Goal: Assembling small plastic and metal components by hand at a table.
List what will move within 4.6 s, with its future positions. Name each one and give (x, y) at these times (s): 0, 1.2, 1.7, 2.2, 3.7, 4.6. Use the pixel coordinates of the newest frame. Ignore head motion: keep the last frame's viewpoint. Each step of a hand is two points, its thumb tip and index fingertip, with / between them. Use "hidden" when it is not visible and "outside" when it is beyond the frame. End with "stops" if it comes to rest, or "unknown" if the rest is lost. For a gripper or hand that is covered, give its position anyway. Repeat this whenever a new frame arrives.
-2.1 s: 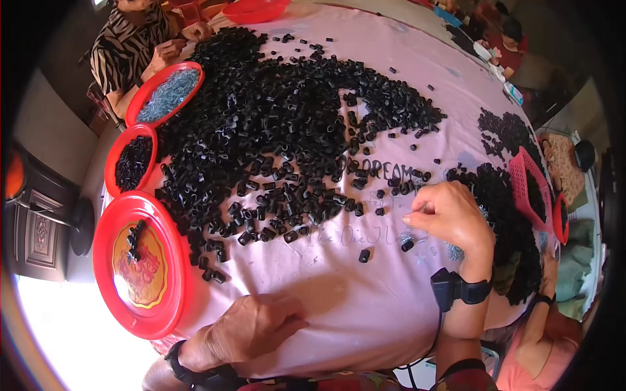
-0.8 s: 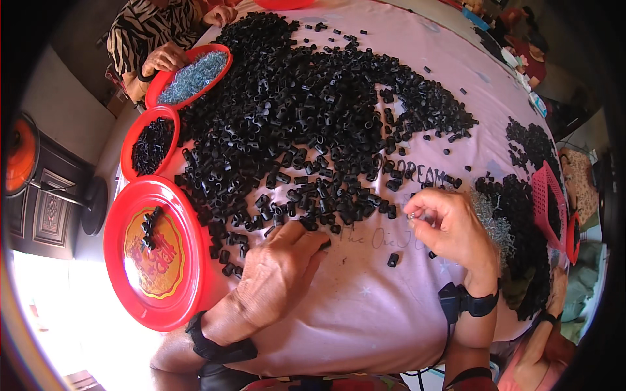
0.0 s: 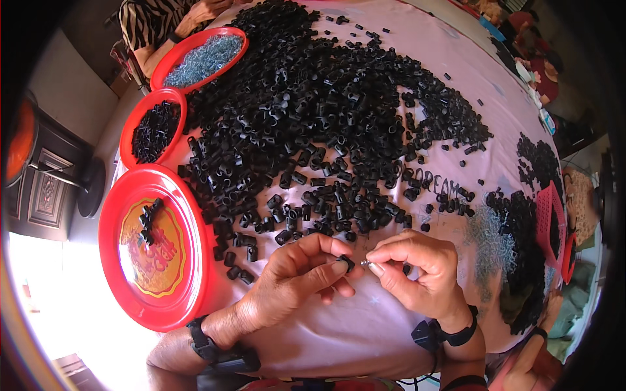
black plastic cord-lock housing: (346, 263) (370, 294) (367, 282) (352, 264) (349, 270) (354, 264)
small metal spring: (365, 263) (372, 295) (369, 282) hidden hidden hidden
small black plastic plunger: (350, 236) (350, 236) (354, 249) (359, 264) (356, 270) hidden
left hand: (344, 263)/(351, 253) (360, 296)/(372, 290) (355, 286)/(366, 277) (345, 267)/(358, 257) (345, 278)/(351, 260) (353, 273)/(352, 259)
right hand: (377, 267)/(372, 254) (374, 255)/(360, 231) (373, 258)/(361, 247) (368, 267)/(359, 254) (365, 272)/(363, 261) (366, 271)/(364, 259)

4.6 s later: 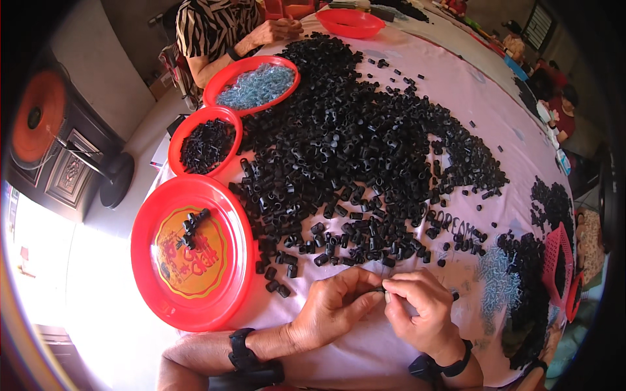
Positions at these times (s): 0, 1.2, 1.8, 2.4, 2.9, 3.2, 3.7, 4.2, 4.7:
black plastic cord-lock housing: (378, 289) (382, 296) (379, 294) (313, 265) hidden hidden hidden hidden hidden
left hand: (375, 297)/(376, 286) (372, 293)/(386, 298) (369, 287)/(381, 297) (302, 265)/(324, 268) (176, 243)/(200, 241) (198, 278)/(210, 266) (217, 271)/(230, 252) (259, 277)/(274, 251) (313, 285)/(337, 249)
right hand: (387, 296)/(388, 285) (377, 304)/(385, 274) (377, 298)/(386, 270) (373, 300)/(382, 278) (430, 264)/(429, 262) (449, 263)/(452, 272) (439, 264)/(443, 263) (428, 259)/(431, 254) (426, 270)/(430, 265)

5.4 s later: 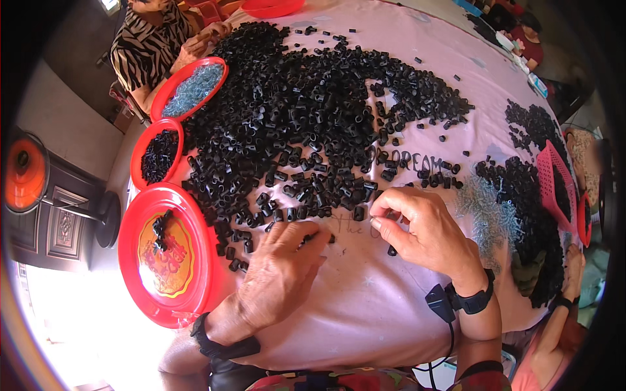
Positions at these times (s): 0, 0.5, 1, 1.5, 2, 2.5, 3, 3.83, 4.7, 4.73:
black plastic cord-lock housing: hidden hidden (352, 231) (340, 244) (332, 239) (337, 249) (313, 223) (340, 247) stops
small metal spring: (371, 217) (374, 215) (375, 215) (346, 241) (336, 239) (340, 248) (314, 221) hidden hidden hidden
left hand: (312, 260)/(326, 230) (345, 239)/(357, 211) (355, 247)/(349, 233) (338, 255)/(342, 240) (328, 250)/(335, 234) (336, 256)/(344, 241) (307, 230)/(313, 217) (337, 257)/(341, 237) (336, 259)/(337, 243) (336, 260)/(337, 244)
right hand: (381, 222)/(382, 215) (383, 218)/(386, 212) (385, 217)/(388, 213) (356, 245)/(350, 231) (364, 242)/(344, 224) (352, 252)/(340, 237) (348, 259)/(343, 245) (359, 246)/(347, 230) (355, 250)/(348, 234) (355, 251)/(348, 236)

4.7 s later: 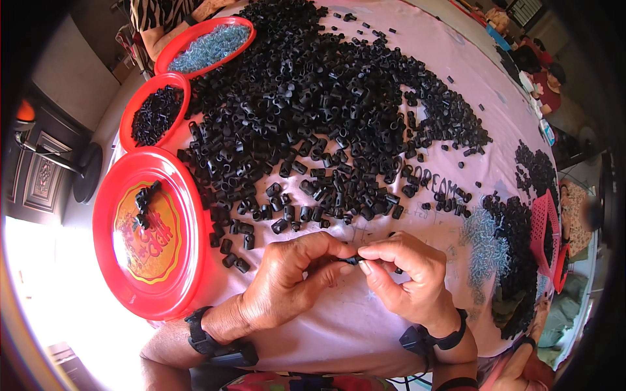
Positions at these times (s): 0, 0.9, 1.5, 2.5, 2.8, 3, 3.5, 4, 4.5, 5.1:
black plastic cord-lock housing: (350, 259) (351, 258) hidden (363, 266) (361, 267) (365, 264) (364, 265) hidden hidden hidden
left hand: (344, 270)/(346, 253) (346, 272)/(346, 256) (353, 260)/(355, 257) (354, 267)/(372, 268) (354, 266)/(371, 273) (347, 260)/(368, 260) (354, 267)/(371, 274) (124, 204)/(147, 203) (287, 258)/(297, 243) (338, 334)/(361, 296)
right hand: (366, 263)/(365, 248) (364, 263)/(364, 251) (357, 275)/(358, 240) (360, 273)/(360, 238) (359, 273)/(358, 242) (361, 267)/(364, 238) (355, 271)/(359, 240) (382, 238)/(382, 234) (411, 228)/(406, 220) (439, 249)/(442, 247)

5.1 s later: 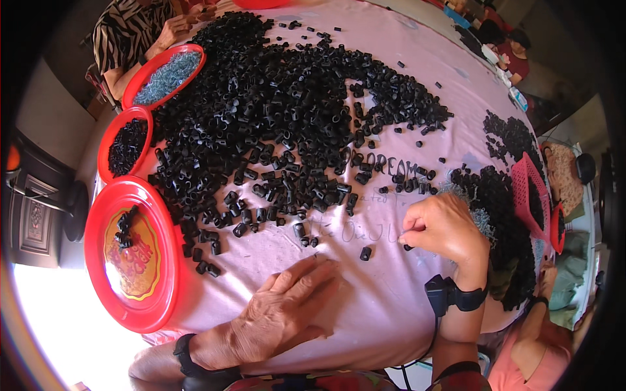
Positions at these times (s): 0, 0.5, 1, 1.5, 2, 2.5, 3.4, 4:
black plastic cord-lock housing: (299, 230) (296, 235) (293, 241) (298, 246) (312, 256) (312, 257) (300, 243) (314, 257)
small metal spring: hidden (361, 231) (335, 246) (324, 245) (317, 251) (312, 248) (304, 242) hidden
small black plastic plunger: (314, 241) (314, 241) (314, 241) (314, 241) (314, 241) (314, 241) (329, 241) (323, 254)
left hand: (320, 329)/(334, 288) (291, 256)/(303, 225) (291, 250)/(295, 235) (288, 260)/(295, 236) (308, 269)/(306, 239) (311, 269)/(308, 239) (300, 249)/(306, 238) (309, 267)/(316, 249)
right hand: (410, 232)/(414, 229) (372, 233)/(374, 231) (345, 251)/(343, 243) (335, 252)/(329, 237) (329, 254)/(318, 238) (328, 261)/(313, 243) (331, 248)/(329, 234) (332, 254)/(325, 242)

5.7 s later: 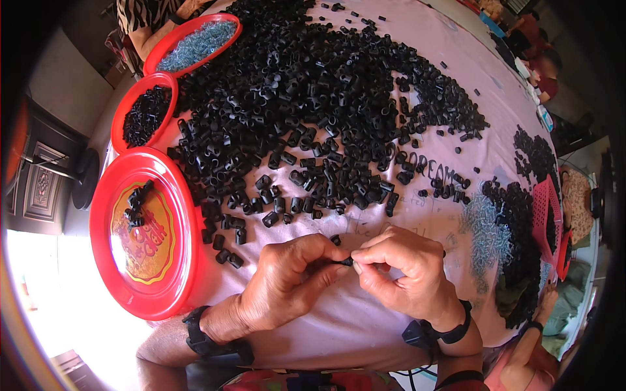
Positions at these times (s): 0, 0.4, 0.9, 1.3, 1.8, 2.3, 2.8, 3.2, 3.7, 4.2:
black plastic cord-lock housing: (345, 262) (344, 267) (346, 265) (346, 257) (350, 259) (354, 261) (354, 263) (352, 260) (351, 262) (216, 217)
left hand: (340, 273)/(339, 256) (337, 275)/(340, 261) (342, 277)/(342, 262) (345, 270)/(343, 253) (346, 259)/(351, 251) (348, 257)/(362, 262) (345, 259)/(359, 267) (340, 251)/(361, 260) (336, 254)/(356, 269) (202, 218)/(239, 224)
right hand: (360, 267)/(361, 259) (360, 272)/(360, 267) (361, 269)/(363, 265) (361, 262)/(360, 246) (350, 270)/(350, 233) (347, 272)/(350, 234) (347, 270)/(348, 240) (347, 266)/(350, 234) (346, 270)/(350, 237) (337, 274)/(342, 245)

